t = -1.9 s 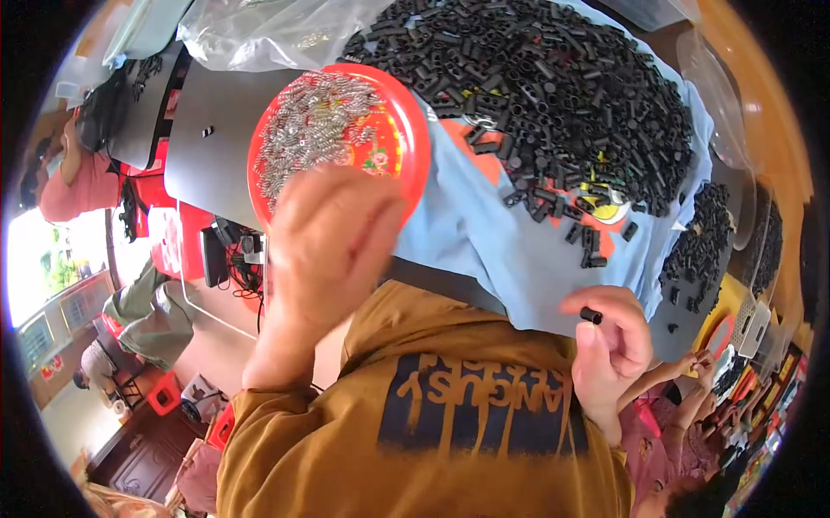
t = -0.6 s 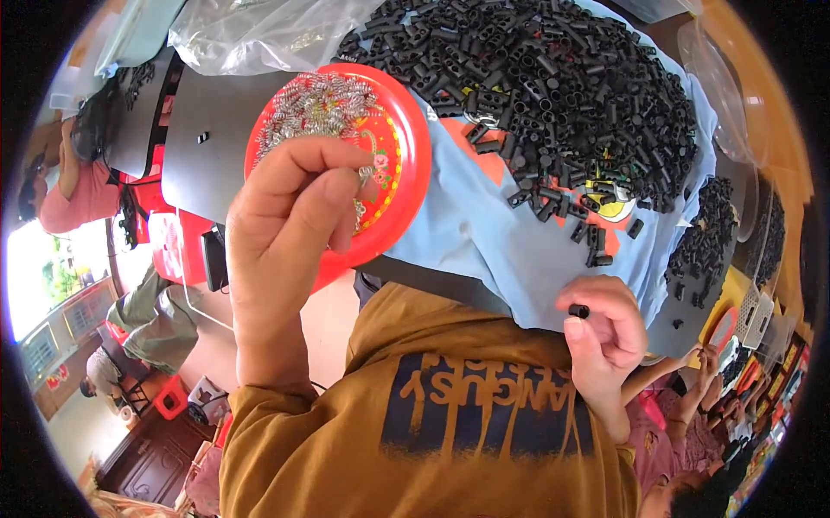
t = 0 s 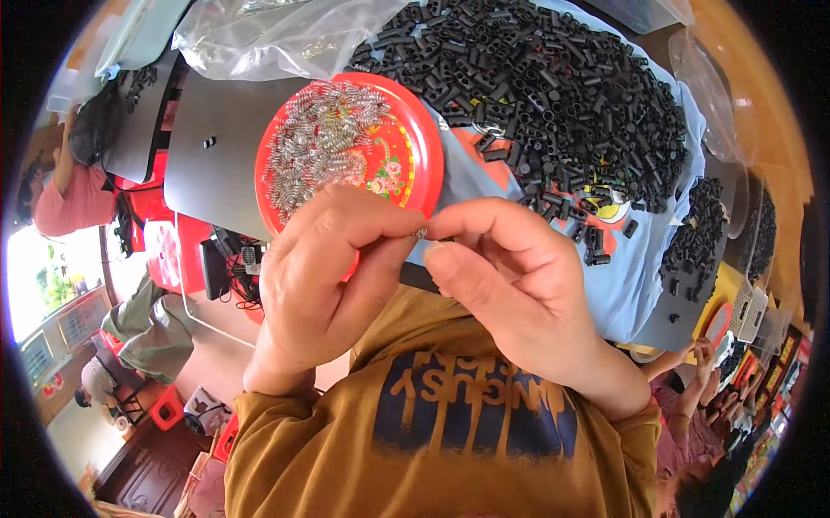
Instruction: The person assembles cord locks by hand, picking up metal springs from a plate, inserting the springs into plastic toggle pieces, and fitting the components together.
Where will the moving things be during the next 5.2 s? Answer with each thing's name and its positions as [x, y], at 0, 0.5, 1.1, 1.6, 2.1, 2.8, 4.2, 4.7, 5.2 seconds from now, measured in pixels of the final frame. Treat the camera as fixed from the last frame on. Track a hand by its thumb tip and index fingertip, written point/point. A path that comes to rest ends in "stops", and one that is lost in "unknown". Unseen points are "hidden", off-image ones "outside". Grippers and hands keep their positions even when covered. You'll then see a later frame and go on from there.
black plastic cord lock barrel: hidden hidden hidden hidden [439, 240] [517, 295] [650, 389] [651, 353] [653, 345]
small metal spring: [420, 233] [394, 245] [380, 240] [358, 210] [361, 212] [507, 293] [650, 389] [651, 353] [653, 345]
small metal spring: hidden [404, 243] [389, 238] [387, 214] hidden hidden hidden hidden hidden
left hand: [392, 234]/[402, 218] [386, 254]/[384, 228] [367, 249]/[361, 250] [346, 227]/[345, 232] [351, 235]/[351, 236] [481, 290]/[494, 290] [655, 326]/[666, 315] [650, 352]/[655, 333] [641, 349]/[652, 334]
right hand: [438, 259]/[425, 230] [417, 249]/[404, 232] [398, 252]/[396, 232] [405, 235]/[391, 213] [413, 264]/[428, 224] [505, 304]/[524, 286] [630, 386]/[659, 377] [638, 353]/[659, 341] [637, 348]/[652, 338]

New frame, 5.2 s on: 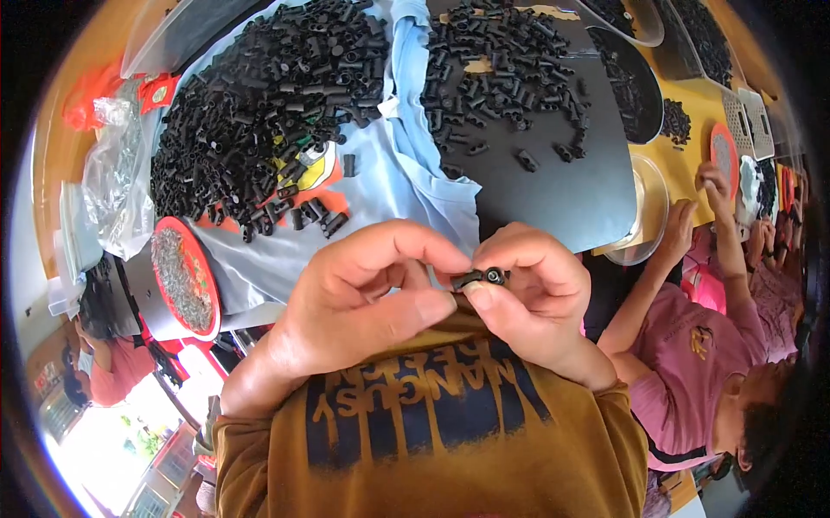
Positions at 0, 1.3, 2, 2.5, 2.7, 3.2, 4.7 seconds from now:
black plastic cord lock barrel: [494, 276] [445, 269] [429, 269] [421, 272] [424, 270] [389, 268] [335, 195]
black plastic cord lock plunger: [466, 278] [434, 267] [421, 266] hidden hidden hidden [329, 168]
left hand: [443, 297]/[455, 268] [402, 266]/[425, 241] [393, 267]/[416, 242] [394, 281]/[415, 240] [396, 304]/[417, 243] [400, 277]/[377, 220] [351, 218]/[348, 131]
right hand: [462, 293]/[473, 269] [437, 283]/[437, 254] [421, 291]/[422, 266] [420, 291]/[419, 274] [423, 292]/[416, 274] [391, 288]/[386, 273] [474, 259]/[475, 242]

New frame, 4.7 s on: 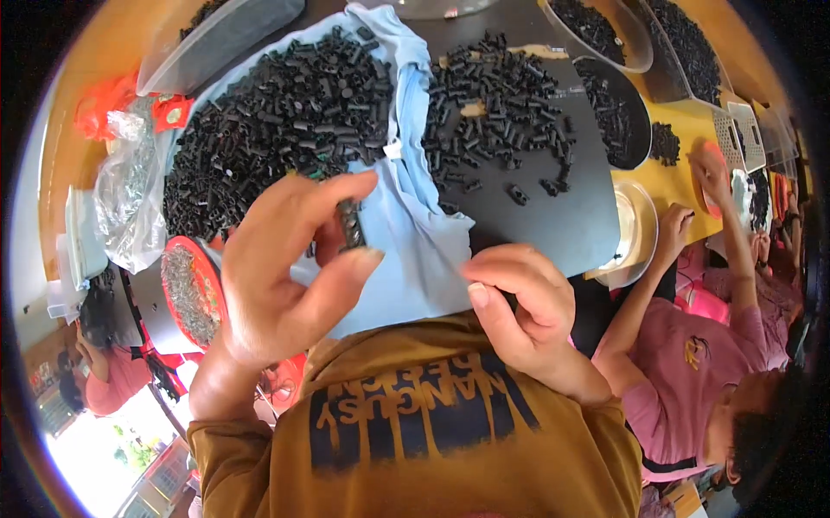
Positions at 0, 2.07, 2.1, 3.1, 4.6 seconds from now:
black plastic cord lock barrel: hidden [425, 303] [420, 305] [413, 303] [480, 302]
left hand: [365, 253]/[364, 179] [407, 318]/[412, 301] [405, 319]/[408, 302] [322, 273]/[315, 254] [467, 203]/[481, 182]
right hand: [470, 289]/[470, 274] [425, 327]/[420, 296] [421, 328]/[416, 298] [409, 311]/[408, 291] [467, 317]/[482, 287]

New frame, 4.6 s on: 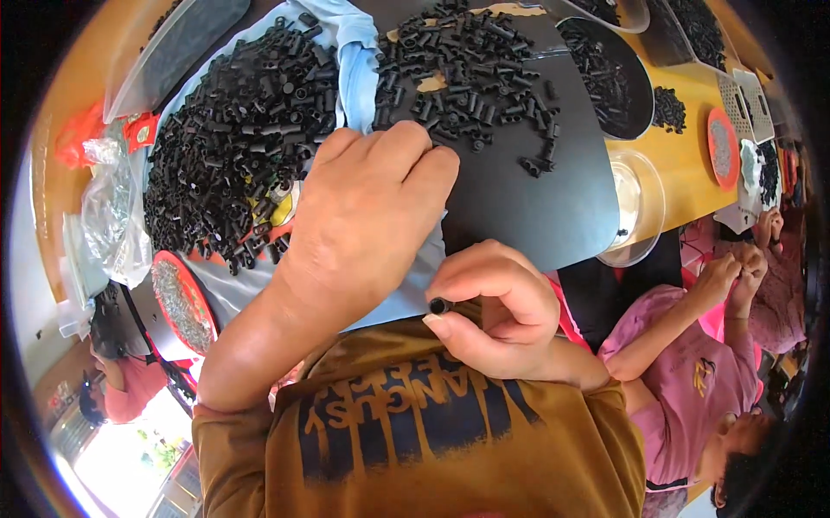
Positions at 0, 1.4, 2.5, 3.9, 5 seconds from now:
black plastic cord lock barrel: [438, 306] [338, 286] [338, 288] [297, 301] [294, 311]
left hand: [422, 189]/[434, 163] [196, 318]/[191, 314] [198, 311]/[193, 308] [279, 325]/[263, 307] [280, 316]/[268, 294]
right hand: [427, 322]/[438, 290] [341, 305]/[336, 276] [339, 305]/[336, 280] [301, 323]/[290, 296] [298, 327]/[284, 304]

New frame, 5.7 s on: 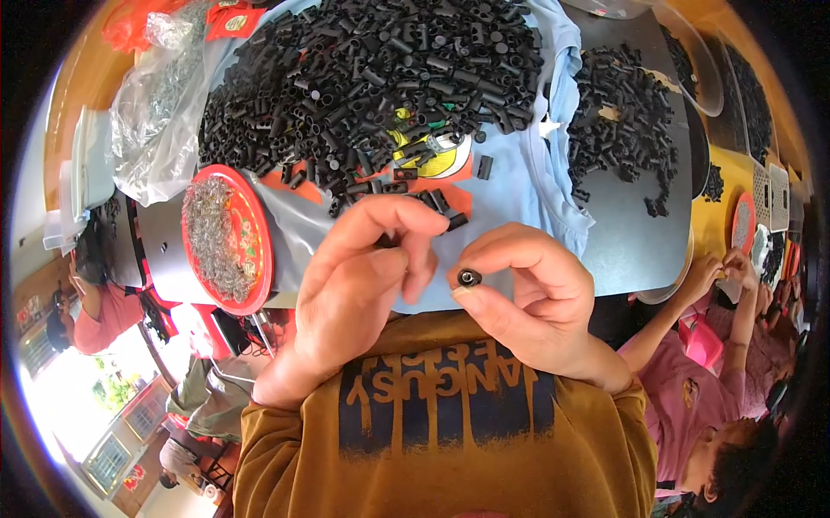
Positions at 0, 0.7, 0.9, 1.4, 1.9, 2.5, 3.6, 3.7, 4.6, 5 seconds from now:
black plastic cord lock barrel: [468, 277] [448, 262] [452, 262] [460, 268] [463, 269] [467, 269] [464, 272] [465, 273] stops
small metal spring: [468, 277] [448, 261] [452, 262] [461, 268] [463, 269] [467, 269] hidden hidden hidden hidden
black plastic cord lock plunger: [386, 241] [427, 252] [432, 257] [444, 270] [441, 268] [445, 263] [450, 267] [451, 270] hidden hidden
left hand: [385, 261]/[430, 220] [417, 267]/[471, 198] [397, 299]/[474, 197] [444, 381]/[473, 187] [423, 325]/[442, 172] [448, 282]/[449, 239] [431, 272]/[448, 238] [429, 274]/[452, 242] [449, 310]/[488, 241] [444, 296]/[480, 232]
right hand: [458, 296]/[466, 267] [447, 290]/[442, 251] [450, 293]/[448, 253] [454, 295]/[455, 257] [454, 298]/[455, 258] [459, 289]/[461, 249] [459, 290]/[467, 266] [459, 292]/[467, 268] [481, 294]/[468, 267] [479, 294]/[463, 266]

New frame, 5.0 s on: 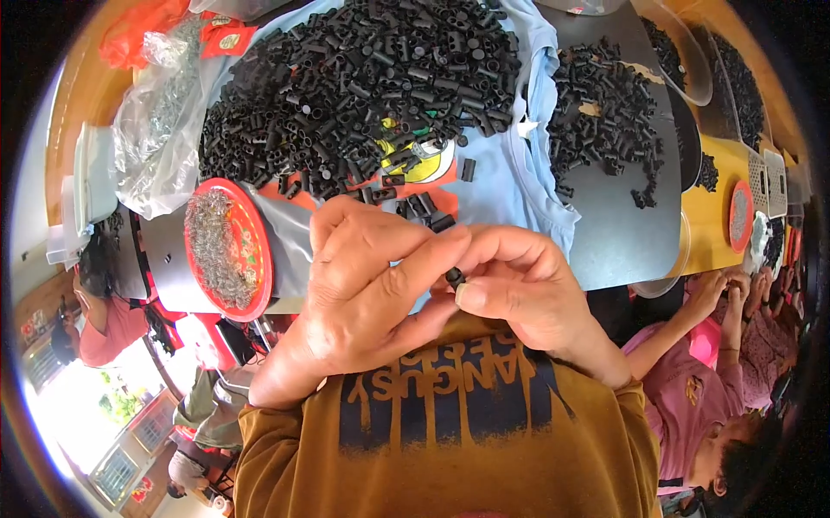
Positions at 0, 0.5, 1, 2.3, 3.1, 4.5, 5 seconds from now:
left hand: [434, 296]/[461, 231] [442, 284]/[449, 234] [449, 282]/[454, 243] [538, 193]/[562, 174] [530, 200]/[546, 187] [245, 288]/[244, 278] [237, 239]/[234, 233]
right hand: [466, 291]/[449, 265] [456, 283]/[432, 264] [468, 281]/[438, 264] [475, 336]/[468, 324] [473, 343]/[463, 330] [508, 276]/[494, 270] [529, 273]/[516, 268]

